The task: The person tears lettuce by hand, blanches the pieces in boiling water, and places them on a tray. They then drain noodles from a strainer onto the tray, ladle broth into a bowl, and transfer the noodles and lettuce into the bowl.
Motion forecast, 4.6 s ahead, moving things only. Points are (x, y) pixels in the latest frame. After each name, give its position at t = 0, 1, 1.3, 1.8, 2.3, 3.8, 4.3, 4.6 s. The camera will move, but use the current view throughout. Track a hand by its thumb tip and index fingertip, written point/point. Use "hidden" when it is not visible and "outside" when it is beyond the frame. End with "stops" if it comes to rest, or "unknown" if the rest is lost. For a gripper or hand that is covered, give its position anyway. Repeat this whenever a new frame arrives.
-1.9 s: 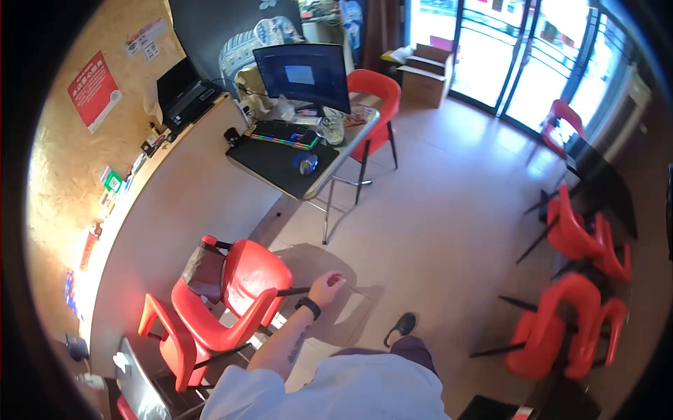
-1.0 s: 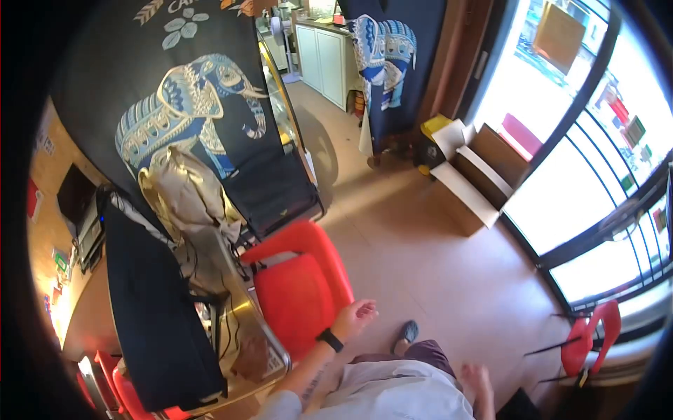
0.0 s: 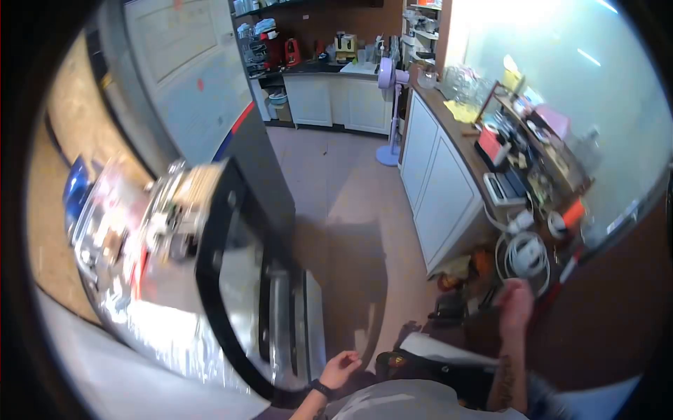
left hand: (358, 362)/(357, 355) (289, 147)/(292, 159) (264, 140)/(266, 145) (214, 119)/(215, 122) (189, 132)/(190, 135) (137, 144)/(138, 144) (139, 137)/(140, 139) (139, 138)/(140, 140)
right hand: (519, 289)/(509, 283) (341, 116)/(342, 118) (289, 78)/(289, 80) (261, 101)/(263, 101) (198, 102)/(199, 103) (127, 117)/(127, 117) (122, 128)/(122, 129) (121, 117)/(121, 118)

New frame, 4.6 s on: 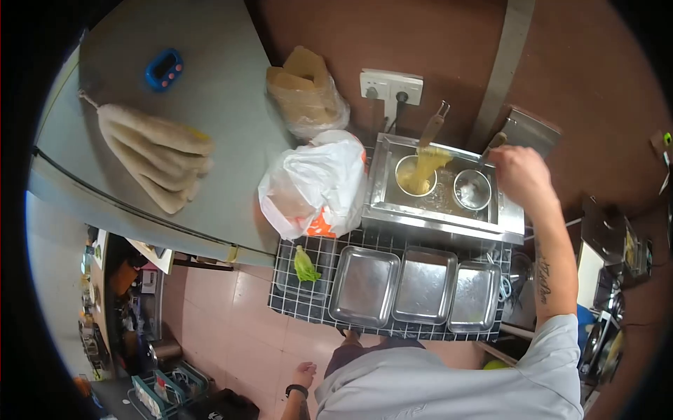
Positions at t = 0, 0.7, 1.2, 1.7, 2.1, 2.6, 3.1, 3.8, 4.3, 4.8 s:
metal tongs: (463, 154) (417, 185) (458, 145) (435, 177) (472, 143) (423, 174) (437, 169) (417, 185) (457, 149) (420, 175)
right hand: (503, 168)/(498, 166) (441, 181)/(442, 183) (501, 156)/(493, 152) (468, 176)/(463, 173) (505, 154)/(499, 147) (440, 179)/(441, 181) (471, 174)/(467, 173) (438, 181)/(439, 181) (491, 155)/(487, 153) (439, 178)/(440, 180)

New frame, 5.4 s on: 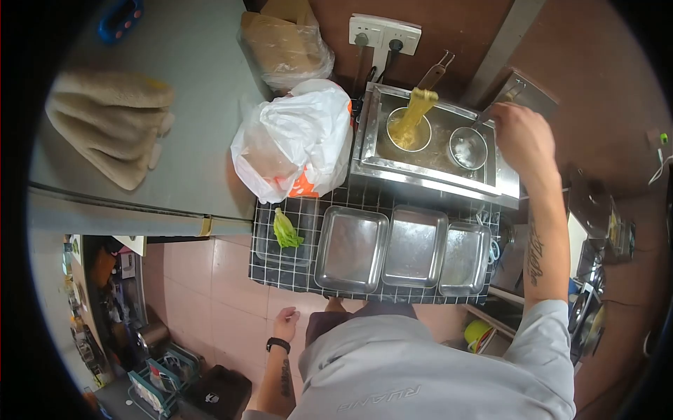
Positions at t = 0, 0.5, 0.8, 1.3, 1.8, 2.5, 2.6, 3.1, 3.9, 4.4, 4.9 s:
metal tongs: (463, 107) (467, 161) (418, 259) (424, 268) (424, 268) (424, 268) (424, 268) (424, 268) (424, 268) (424, 268) (421, 249)
small lettuce head: (285, 230) (285, 230) (289, 231) (329, 271) (324, 293) (335, 290) (333, 292) (327, 281) (336, 284) (311, 265) (285, 234)
torn lettuce leaves: hidden hidden hidden hidden (410, 275) (364, 275) (372, 275) (382, 250) (385, 271) (465, 149) (465, 151)
left hand: (297, 313)/(294, 309) (283, 239)/(269, 236) (288, 229)/(278, 222) (347, 288)/(323, 247) (333, 309)/(330, 283) (353, 315)/(337, 278) (346, 316)/(336, 279) (313, 278)/(330, 263) (339, 302)/(340, 276) (318, 279)/(314, 260) (291, 241)/(271, 224)
right hand: (504, 122)/(497, 118) (478, 183)/(480, 169) (437, 283)/(439, 274) (338, 273)/(341, 266) (387, 288)/(391, 284) (352, 292)/(350, 281) (364, 293)/(363, 283) (384, 258)/(380, 242) (385, 278)/(382, 269) (473, 155)/(481, 143) (438, 277)/(441, 266)

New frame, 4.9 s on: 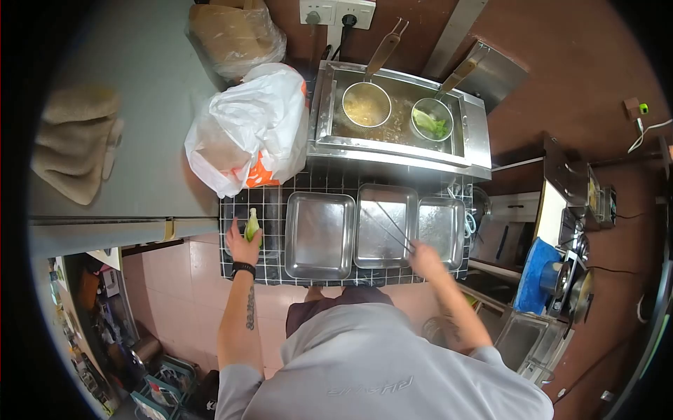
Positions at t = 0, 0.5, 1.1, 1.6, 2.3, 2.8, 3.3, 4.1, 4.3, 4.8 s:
metal tongs: (391, 228) (449, 121) (436, 123) (463, 124) (466, 121) (459, 125) (478, 136) (379, 223) (343, 247) (395, 243)
torn lettuce leaves: (430, 123) (432, 126) (429, 130) (424, 122) (430, 125) (423, 120) (441, 121) (345, 209) (318, 249) (317, 249)
left hand: (257, 234)/(235, 219) (262, 294)/(244, 288) (280, 319)/(267, 314) (279, 313)/(270, 309) unknown
right hand: (413, 256)/(415, 244) (481, 130)/(482, 131) (455, 125)/(455, 126) (492, 128)/(490, 129) (487, 131)/(485, 133) (485, 140)/(482, 143) (497, 155)/(495, 157) (421, 230)/(418, 224) (375, 246)/(373, 240) (406, 272)/(415, 265)

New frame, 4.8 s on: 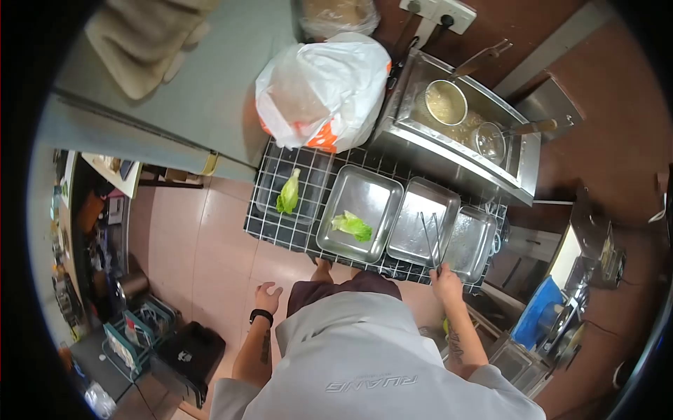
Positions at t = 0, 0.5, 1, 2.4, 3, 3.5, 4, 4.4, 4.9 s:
metal tongs: (432, 240) (436, 243) (430, 229) (528, 92) (466, 108) (487, 107) (499, 100) (492, 102) (485, 107)
left hand: (281, 289)/(273, 284) (290, 287)/(281, 280) (298, 285)/(288, 280) (285, 283)/(277, 278) (292, 304)/(285, 300) (286, 282)/(279, 277) (289, 294)/(282, 290) (284, 282)/(277, 277) (290, 290)/(282, 284)
right hand: (433, 271)/(443, 267) (430, 265)/(441, 257) (429, 263)/(439, 258) (561, 116)/(557, 115) (498, 114)/(497, 116) (525, 117)/(525, 119) (538, 115)/(536, 117) (530, 119)/(527, 121) (526, 123)/(522, 124)

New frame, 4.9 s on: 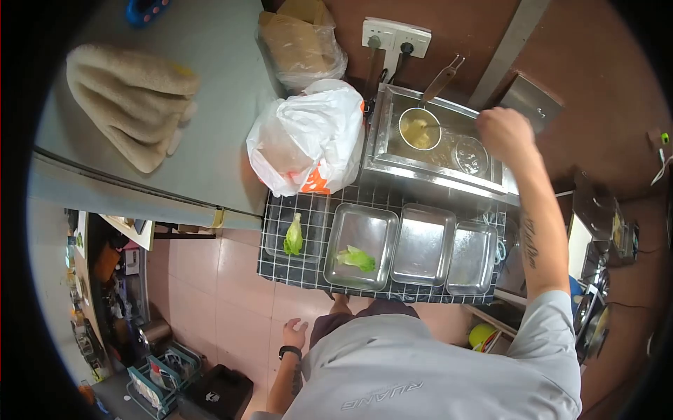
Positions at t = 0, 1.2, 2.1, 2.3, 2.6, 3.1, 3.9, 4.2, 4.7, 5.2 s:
metal tongs: (452, 126) (431, 255) stops
torn lettuce leaves: (356, 258) (356, 258) (356, 258) (356, 258) (356, 258) (343, 264) (344, 269) (342, 267) (340, 264) (346, 261)
wooden-handled strainer with noodles: (420, 128) (420, 128) (420, 128) (420, 128) (417, 127) (435, 127) (487, 82) (508, 56) (509, 63) (458, 134)
large steel tray: (362, 247) (362, 247) (362, 247) (362, 247) (362, 247) (346, 246) (348, 247) (346, 245) (345, 241) (350, 240)
left hand: (306, 324)/(299, 320) (311, 297)/(303, 291) (321, 297)/(313, 292) (316, 282)/(308, 279) (327, 275)/(320, 270) (312, 288)/(310, 269) (304, 299)/(301, 272) (302, 298)/(299, 270) (299, 296)/(295, 268) (306, 293)/(302, 266)
right hand: (491, 132)/(488, 134) (480, 240)/(479, 244) (543, 182)/(544, 177) (481, 110)/(488, 95) (448, 104)/(455, 99) (477, 138)/(472, 142) (548, 166)/(538, 158) (574, 161)/(564, 150) (535, 196)/(531, 181) (486, 188)/(481, 183)

